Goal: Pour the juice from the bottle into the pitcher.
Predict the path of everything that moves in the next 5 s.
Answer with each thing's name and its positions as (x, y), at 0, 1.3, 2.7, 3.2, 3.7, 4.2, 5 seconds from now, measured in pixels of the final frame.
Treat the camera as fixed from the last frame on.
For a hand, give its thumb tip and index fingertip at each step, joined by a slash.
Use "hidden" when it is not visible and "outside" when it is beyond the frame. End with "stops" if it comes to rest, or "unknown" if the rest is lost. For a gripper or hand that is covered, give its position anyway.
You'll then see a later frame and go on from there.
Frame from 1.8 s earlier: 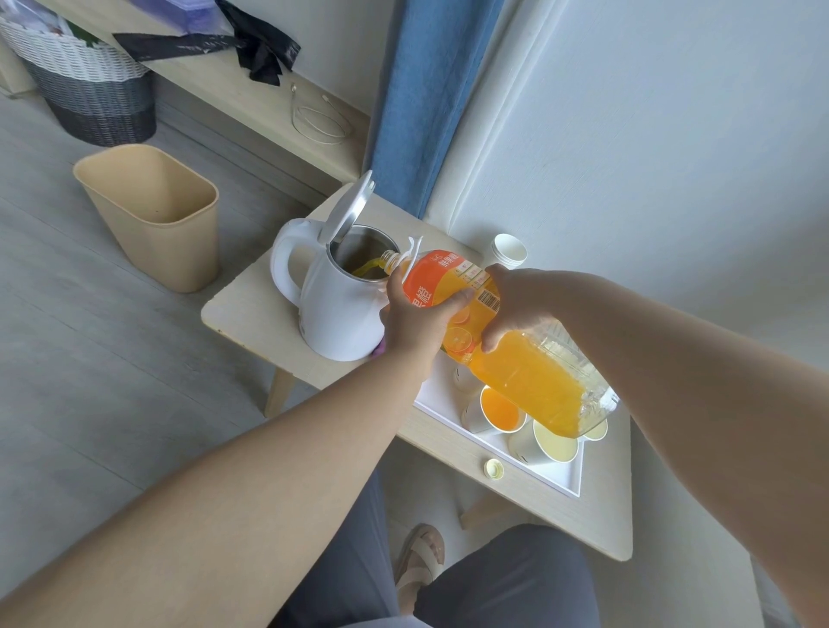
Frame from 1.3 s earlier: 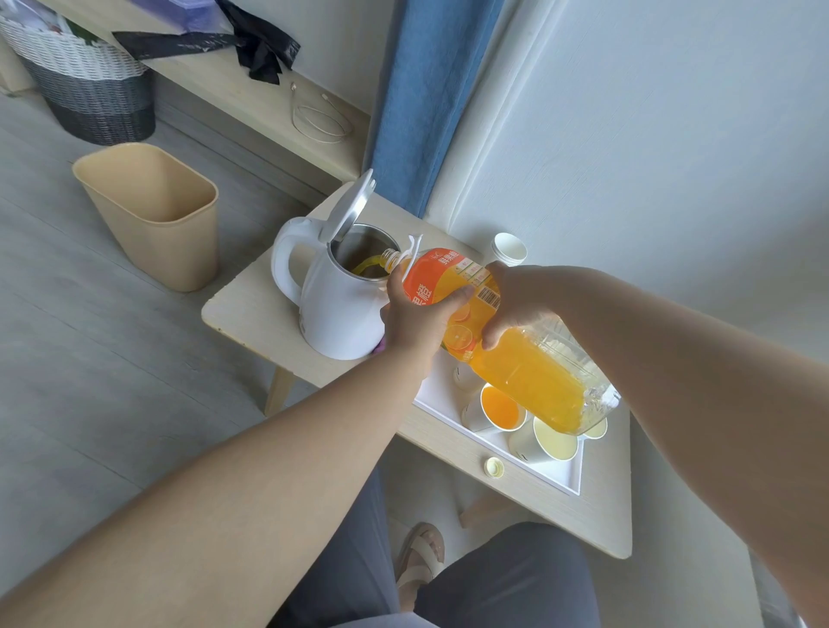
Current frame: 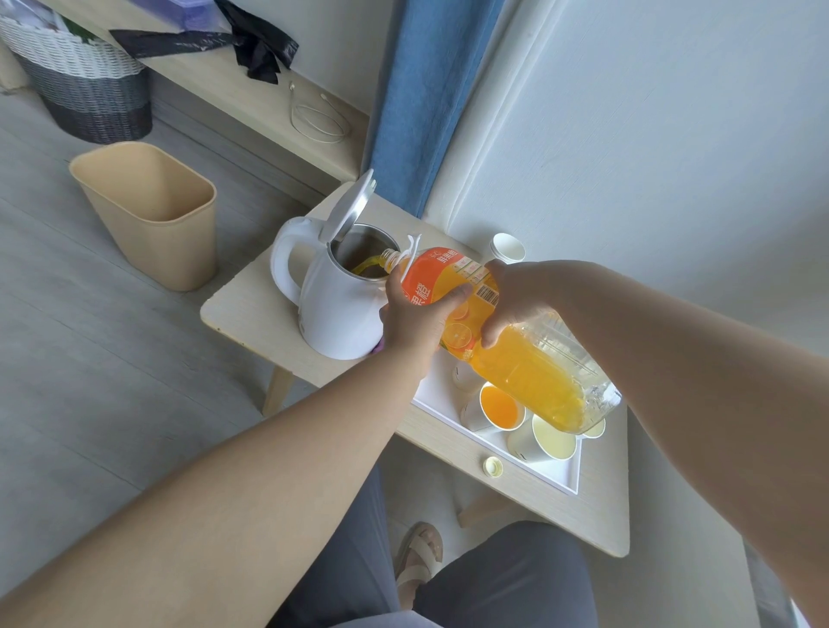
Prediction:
orange juice bottle: (501, 335) (502, 334) (487, 356) (456, 349) (482, 423) (498, 445) (527, 472)
white bottle cap: (492, 466) (492, 466) (492, 466) (492, 466) (492, 466) (495, 466) (640, 437)
left hand: (481, 276)/(410, 259) (477, 273)/(409, 259) (467, 290)/(400, 264) (442, 299)/(370, 227) (520, 423)/(506, 351) (536, 445)/(499, 370) (562, 487)/(542, 399)
right hand: (474, 349)/(479, 281) (477, 346)/(483, 279) (454, 361)/(479, 297) (437, 370)/(477, 296) (488, 481)/(494, 392) (482, 471)/(498, 459) (616, 447)/(627, 430)

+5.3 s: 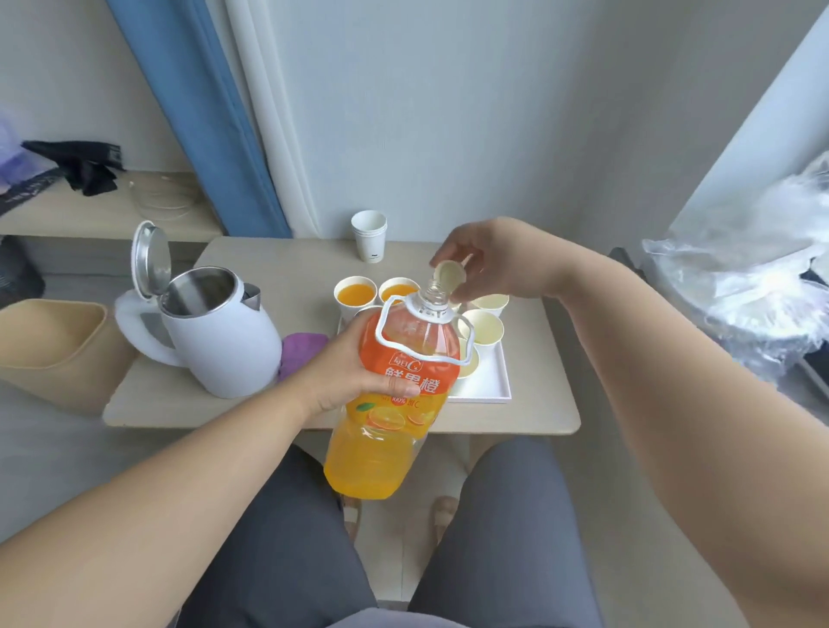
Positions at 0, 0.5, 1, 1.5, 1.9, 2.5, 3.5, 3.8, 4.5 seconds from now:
orange juice bottle: (396, 398) (375, 402) (376, 388) (369, 353) (365, 350) (354, 351) (346, 376) (347, 391) (297, 257)
white bottle cap: (448, 276) (428, 280) (419, 263) (404, 221) (399, 227) (384, 222) (383, 258) (383, 270) (275, 97)
left hand: (419, 392)/(407, 317) (405, 382)/(394, 312) (400, 373)/(395, 300) (394, 334)/(386, 263) (394, 339)/(378, 263) (379, 333)/(371, 264) (381, 368)/(365, 285) (365, 387)/(381, 312) (307, 240)/(274, 166)
right hand: (451, 300)/(431, 270) (438, 288)/(394, 275) (432, 281)/(393, 267) (389, 225)/(383, 212) (381, 236)/(393, 220) (372, 227)/(370, 216) (367, 239)/(416, 261) (350, 264)/(401, 274) (364, 194)/(364, 185)

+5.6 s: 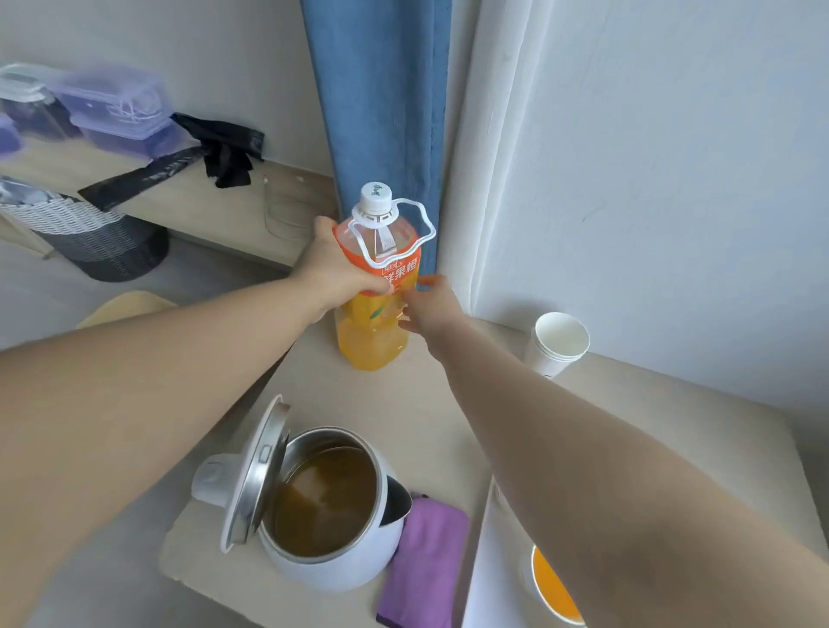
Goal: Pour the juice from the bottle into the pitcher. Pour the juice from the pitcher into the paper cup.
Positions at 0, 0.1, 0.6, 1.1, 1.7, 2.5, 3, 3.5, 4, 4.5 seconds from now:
orange juice bottle: (376, 285) (362, 279) (354, 258) stops
white bottle cap: (376, 195) (354, 191) (347, 170) stops
white electric kettle: (324, 511) (324, 511) (324, 511) (324, 511) (321, 515) (275, 548) (289, 579) (301, 589) outside outside
left hand: (394, 288)/(351, 232) (384, 278)/(334, 232) (379, 255)/(317, 215) (293, 312)/(295, 307) (243, 506)/(251, 435) (238, 615)/outside (208, 580)/(209, 510) (265, 552)/(269, 514) outside unknown
right hand: (396, 288)/(410, 281) (381, 288)/(396, 272) (369, 298)/(384, 268) (275, 342)/(274, 352) (321, 492)/(355, 423) outside/(253, 602) outside outside outside unknown

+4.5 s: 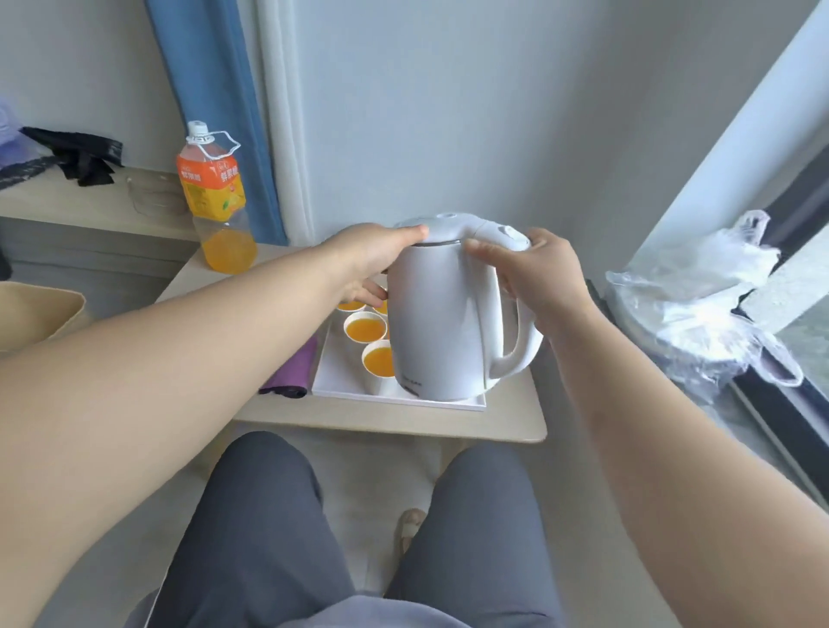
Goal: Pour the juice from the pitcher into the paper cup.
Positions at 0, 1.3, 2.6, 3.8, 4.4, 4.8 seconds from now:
white electric kettle: (447, 311) (509, 316) (501, 324) (509, 316) (515, 311) (514, 308)
left hand: (427, 232)/(404, 248) (482, 260)/(482, 240) (462, 274)/(465, 254) (466, 264)/(471, 246) (470, 260)/(476, 242) (470, 256)/(478, 237)
right hand: (467, 240)/(504, 255) (497, 256)/(529, 250) (478, 263)/(509, 259) (483, 251)/(515, 247) (487, 246)/(520, 240) (485, 243)/(520, 236)

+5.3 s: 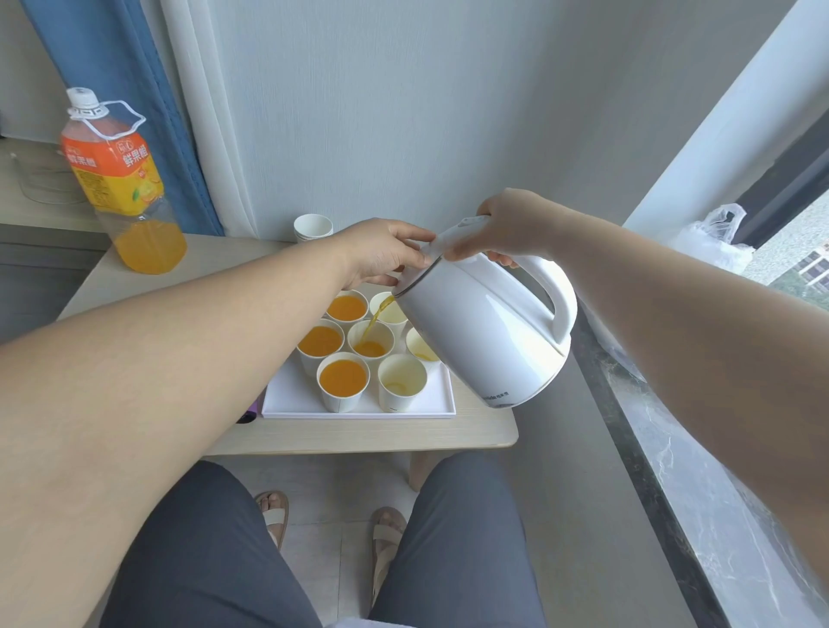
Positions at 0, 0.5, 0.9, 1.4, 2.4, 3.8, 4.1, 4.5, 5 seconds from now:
white electric kettle: (484, 319) (484, 317) (486, 314) (486, 314) (483, 311) (471, 319) (453, 323) (447, 303) (472, 285)
left hand: (431, 265)/(437, 240) (431, 264)/(435, 237) (432, 260)/(439, 235) (431, 260)/(436, 235) (426, 257)/(431, 233) (419, 266)/(424, 243) (412, 268)/(414, 244) (408, 244)/(413, 221) (426, 238)/(428, 218)
right hand: (446, 255)/(488, 248) (449, 252)/(488, 246) (449, 251)/(490, 242) (446, 252)/(485, 241) (440, 249)/(480, 240) (436, 260)/(473, 250) (430, 266)/(465, 259) (428, 241)/(461, 234) (443, 227)/(474, 220)

